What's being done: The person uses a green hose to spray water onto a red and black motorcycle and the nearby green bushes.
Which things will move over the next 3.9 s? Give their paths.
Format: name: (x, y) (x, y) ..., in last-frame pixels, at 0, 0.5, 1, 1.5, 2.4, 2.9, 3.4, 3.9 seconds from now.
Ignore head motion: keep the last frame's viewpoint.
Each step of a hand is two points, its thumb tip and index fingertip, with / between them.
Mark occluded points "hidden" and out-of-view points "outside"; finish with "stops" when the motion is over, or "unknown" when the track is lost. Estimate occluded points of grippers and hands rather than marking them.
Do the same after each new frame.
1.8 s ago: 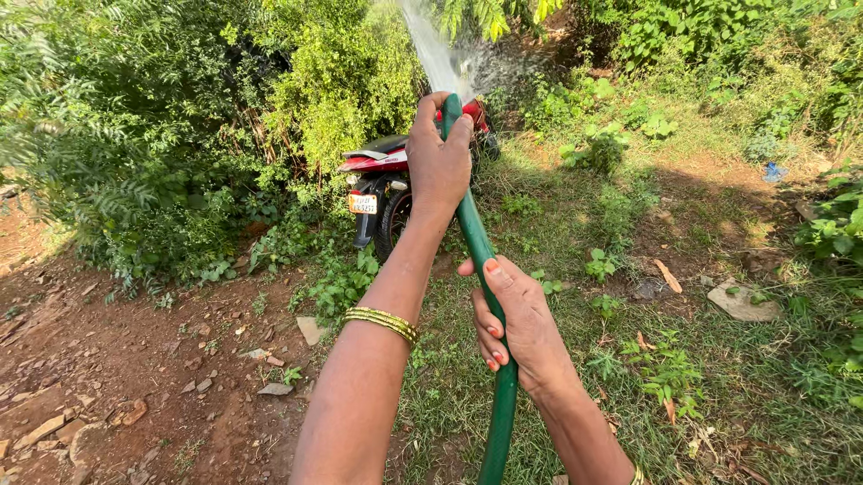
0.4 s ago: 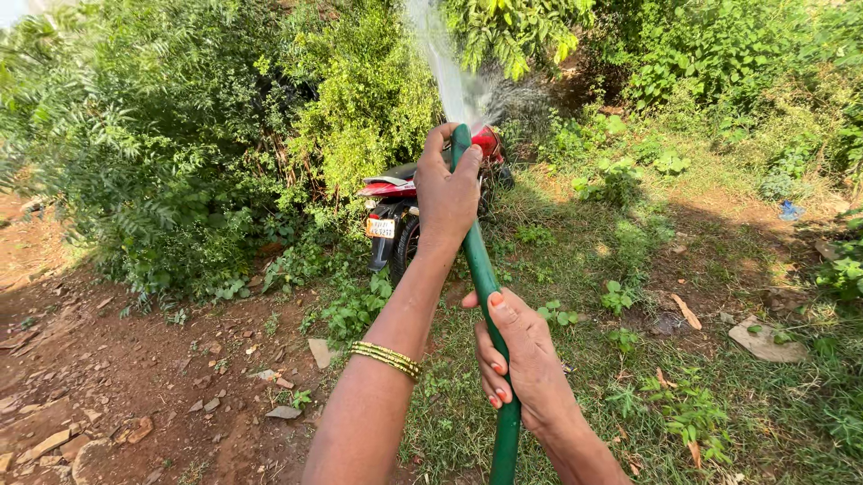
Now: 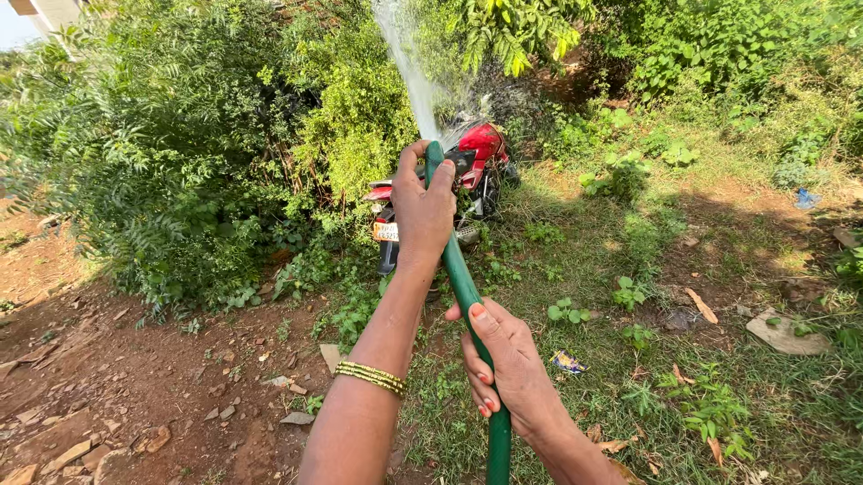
green hose: (471, 303) (463, 306) (464, 308) (461, 309) (461, 317) (458, 321) (447, 322) (442, 325)
left hand: (449, 163)/(439, 147) (443, 165)/(433, 149) (446, 169)/(434, 153) (445, 174)/(433, 155) (445, 182)/(435, 169) (440, 184)/(429, 170) (427, 189)/(415, 175) (418, 192)/(409, 180)
right hand: (476, 305)/(447, 319) (471, 311)/(440, 324) (473, 317)/(443, 330) (474, 321)/(444, 335) (471, 325)/(444, 340) (469, 329)/(440, 345) (459, 336)/(431, 348) (453, 338)/(426, 353)

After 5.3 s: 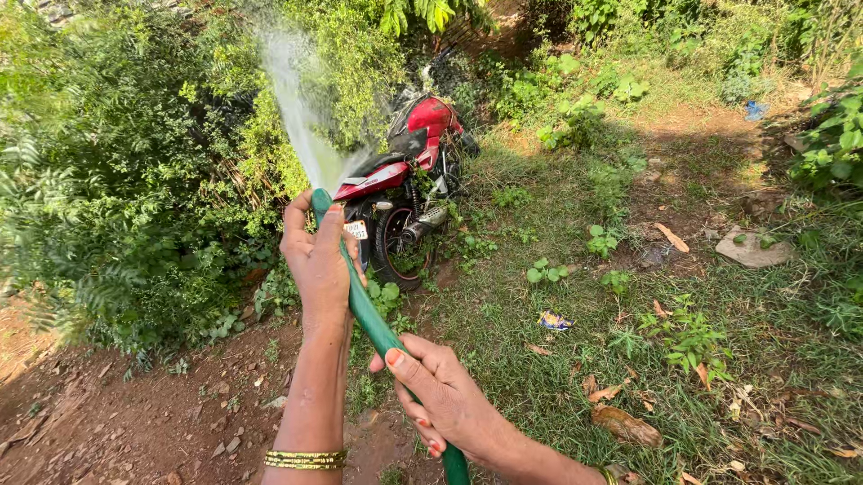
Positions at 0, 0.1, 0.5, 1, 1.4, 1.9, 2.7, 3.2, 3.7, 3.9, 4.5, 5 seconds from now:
green hose: (382, 337) (382, 337) (383, 336) (377, 321) (390, 266) (385, 232) (359, 256) (376, 245) (396, 227) (405, 231) (416, 233) (427, 218)
left hand: (336, 206)/(326, 194) (337, 207)/(325, 196) (336, 206)/(328, 199) (322, 182)/(309, 171) (331, 54)/(314, 41) (328, 26)/(307, 2) (313, 76)/(290, 53) (346, 95)/(331, 74) (370, 92)/(353, 75) (378, 90)/(364, 74) (382, 66)/(363, 44) (398, 45)/(373, 16)
right hand: (393, 350)/(375, 373) (394, 350)/(374, 373) (393, 350)/(376, 374) (386, 332)/(367, 355) (379, 223)/(352, 254) (330, 159)/(321, 202) (319, 199)/(309, 244) (357, 201)/(343, 241) (382, 190)/(370, 227) (390, 190)/(377, 228) (400, 179)/(386, 221) (411, 164)/(397, 210)

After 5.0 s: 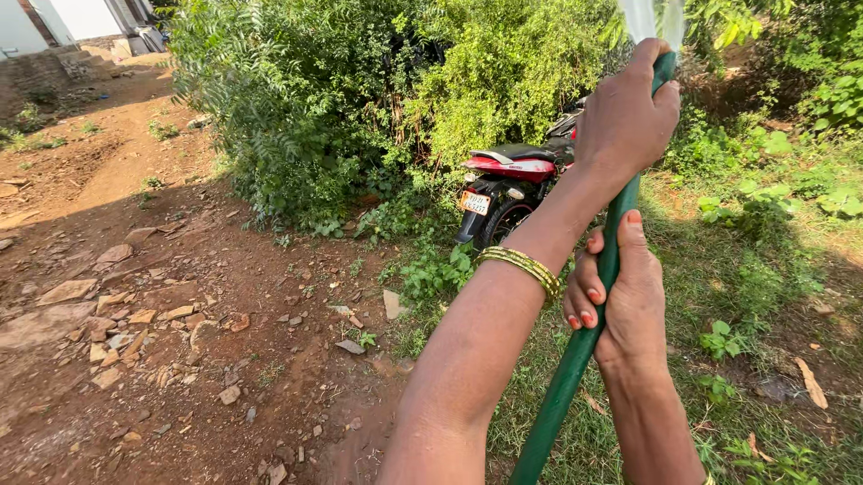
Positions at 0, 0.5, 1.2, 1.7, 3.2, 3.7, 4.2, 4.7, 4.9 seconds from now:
green hose: (608, 267) (605, 279) (599, 284) (585, 281) (574, 297) (581, 302) (577, 305) (569, 298) (567, 297)
left hand: (673, 84)/(661, 44) (666, 91)/(656, 57) (665, 102)/(656, 73) (654, 114)/(646, 92) (626, 133)/(615, 112) (637, 139)/(625, 121) (632, 145)/(620, 125) (622, 144)/(612, 114) (608, 142)/(597, 112)
right hand: (639, 215)/(593, 249) (638, 224)/(591, 256) (631, 234)/(584, 267) (614, 242)/(570, 273) (598, 259)/(558, 291) (606, 262)/(564, 294) (604, 265)/(564, 297) (591, 266)/(553, 297) (588, 265)/(551, 296)

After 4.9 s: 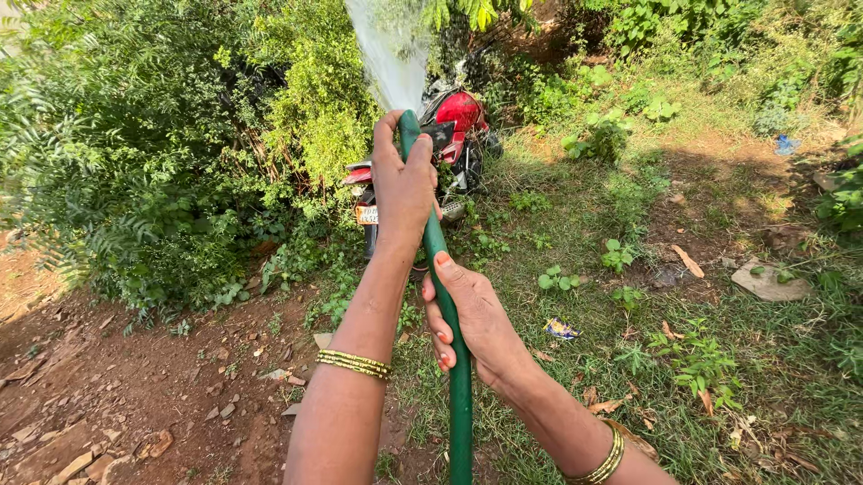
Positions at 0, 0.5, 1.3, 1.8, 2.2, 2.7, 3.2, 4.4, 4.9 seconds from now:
green hose: (444, 294) (469, 294) (485, 300) (482, 301) (481, 306) (479, 308) (479, 313) (460, 275) (462, 269)
left hand: (427, 139)/(409, 114) (444, 123)/(422, 108) (463, 135)/(446, 112) (465, 141)/(447, 111) (465, 143)/(436, 109) (462, 167)/(424, 139) (462, 163)/(429, 135) (445, 100)/(403, 57) (454, 117)/(425, 94)
right hand: (446, 260)/(427, 301) (444, 133)/(439, 125) (449, 120)/(455, 120) (447, 127)/(451, 131) (447, 131)/(452, 129) (442, 149)/(444, 152) (444, 151)/(448, 151) (407, 24)/(410, 41) (416, 38)/(425, 45)

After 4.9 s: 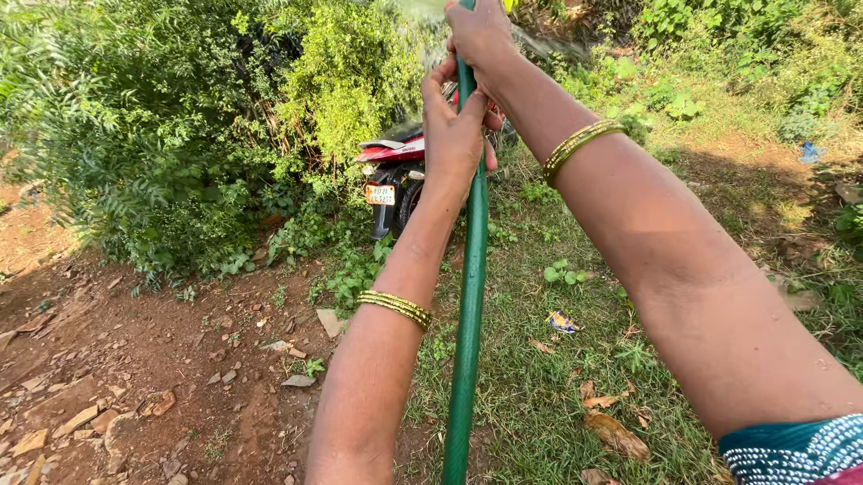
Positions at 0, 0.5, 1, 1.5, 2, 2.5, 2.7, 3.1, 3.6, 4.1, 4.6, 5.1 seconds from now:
green hose: (476, 242) (473, 255) (465, 252) (468, 248) (480, 248) (485, 260) (486, 262) (493, 262) (501, 269) (504, 265) (506, 265) (505, 272)
left hand: (484, 88)/(456, 64) (477, 104)/(452, 89) (478, 125)/(443, 91) (473, 187)/(444, 141) (479, 194)/(449, 152) (481, 206)/(455, 164) (480, 210)/(457, 171) (487, 216)/(462, 177) (494, 224)/(469, 183) (499, 227)/(474, 190) (501, 227)/(479, 192) (504, 231)/(484, 195)
right hand: (451, 7)/(459, 15) (442, 44)/(463, 43) (455, 35)/(470, 25) (438, 49)/(450, 54) (433, 68)/(448, 70) (434, 98)/(455, 84) (440, 104)/(459, 92) (446, 112)/(463, 98) (454, 119)/(468, 106) (457, 127)/(472, 114) (464, 133)/(479, 122) (468, 135)/(483, 126)

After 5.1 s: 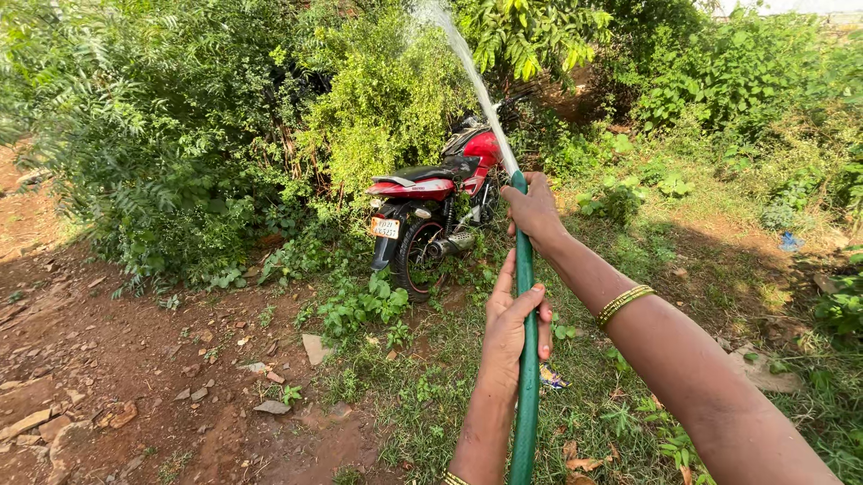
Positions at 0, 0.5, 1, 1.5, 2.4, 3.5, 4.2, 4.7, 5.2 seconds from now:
green hose: (530, 327) (528, 329) (526, 327) (524, 327) (509, 339) (509, 352) (507, 350) (504, 341) (497, 335)
left hand: (540, 288)/(518, 249) (538, 289)/(519, 249) (538, 286)/(517, 246) (538, 282)/(515, 240) (519, 287)/(500, 246) (511, 302)/(491, 260) (509, 307)/(489, 265) (510, 310)/(490, 262) (510, 318)/(485, 267)
right hand: (503, 189)/(517, 182) (505, 189)/(518, 184) (503, 183)/(516, 177) (501, 177)/(517, 169) (485, 185)/(501, 175) (481, 202)/(495, 190) (478, 210)/(490, 199) (481, 200)/(493, 188) (478, 197)/(489, 181)

